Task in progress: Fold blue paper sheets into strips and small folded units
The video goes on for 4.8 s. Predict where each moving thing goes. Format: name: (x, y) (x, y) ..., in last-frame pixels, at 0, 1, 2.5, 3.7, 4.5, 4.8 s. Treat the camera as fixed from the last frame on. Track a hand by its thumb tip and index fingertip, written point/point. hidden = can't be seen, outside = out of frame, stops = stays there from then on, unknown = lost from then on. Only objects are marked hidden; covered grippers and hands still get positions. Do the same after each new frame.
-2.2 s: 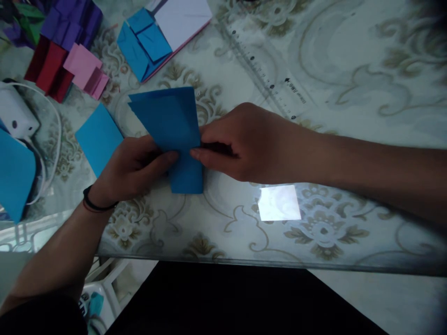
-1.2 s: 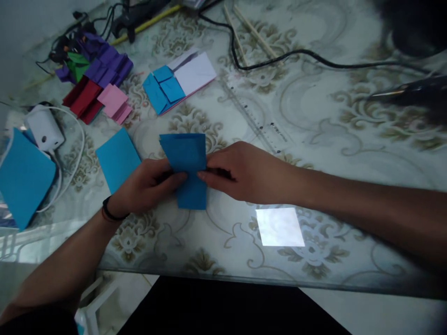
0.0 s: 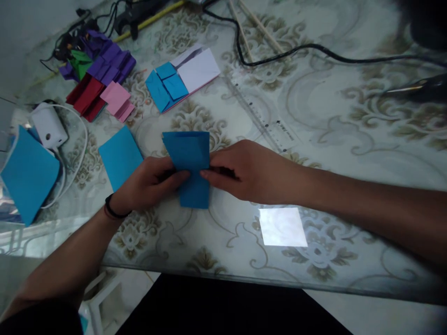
folded blue paper strip: (191, 168) (190, 162) (191, 158) (192, 155) stops
left hand: (189, 176)/(189, 182) (191, 175)/(192, 178) (191, 172)/(196, 180) (191, 175)/(196, 176) stops

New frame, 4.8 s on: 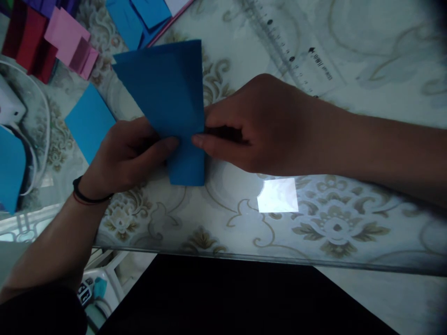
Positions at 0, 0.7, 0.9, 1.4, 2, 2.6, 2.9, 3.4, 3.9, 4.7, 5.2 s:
folded blue paper strip: (174, 111) (174, 107) (174, 105) (174, 118) (174, 135) (174, 140) stops
left hand: (172, 140)/(182, 142) (174, 142)/(176, 150) (175, 141)/(179, 147) (175, 142)/(180, 146) unknown
right hand: (197, 142)/(237, 146) (192, 142)/(239, 146) (192, 142)/(240, 147) (193, 143)/(235, 147) (191, 142)/(225, 149) (188, 143)/(219, 150) stops

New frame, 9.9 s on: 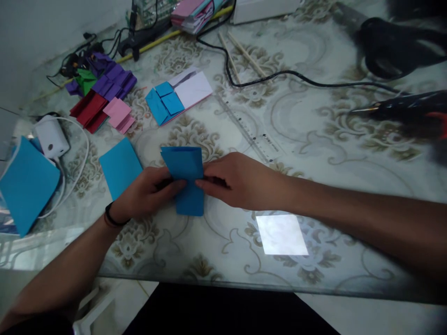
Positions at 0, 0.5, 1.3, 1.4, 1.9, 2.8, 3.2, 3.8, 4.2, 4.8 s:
left hand: (186, 184)/(183, 190) (186, 184)/(185, 190) (185, 181)/(181, 188) (184, 181)/(181, 186) (182, 183)/(187, 184) (186, 185)/(173, 199) (185, 185)/(176, 197) stops

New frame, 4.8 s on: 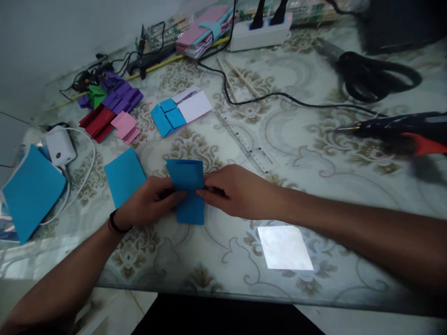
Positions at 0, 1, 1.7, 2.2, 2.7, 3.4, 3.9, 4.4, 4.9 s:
left hand: (188, 194)/(179, 206) (188, 194)/(175, 206) (187, 194)/(176, 206) (187, 194)/(177, 206) (187, 195)/(180, 205) (187, 195)/(180, 205) (187, 195)/(186, 201) (188, 195)/(184, 202) (188, 195)/(182, 204)

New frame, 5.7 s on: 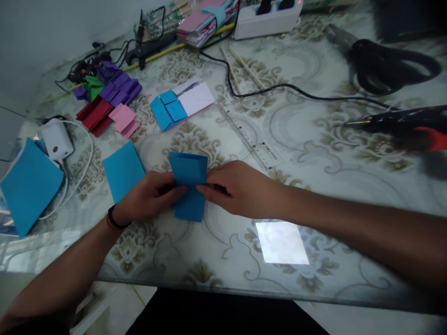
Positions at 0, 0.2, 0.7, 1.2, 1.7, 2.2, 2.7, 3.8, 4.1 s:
folded blue paper strip: (190, 186) (190, 186) (190, 185) (190, 183) (190, 181) (191, 178) (192, 176) (194, 165) (197, 169)
left hand: (188, 191)/(178, 201) (188, 191)/(179, 201) (187, 191)/(182, 198) (189, 192)/(185, 200) (188, 191)/(186, 197) (189, 191)/(188, 196) (191, 191)/(190, 194) (187, 187)/(179, 198) (190, 183)/(187, 186)
right hand: (197, 189)/(217, 198) (197, 189)/(216, 198) (197, 190)/(218, 198) (199, 189)/(220, 196) (199, 189)/(225, 196) (199, 189)/(227, 196) (200, 189)/(227, 195) (201, 187)/(234, 195) (201, 186)/(234, 193)

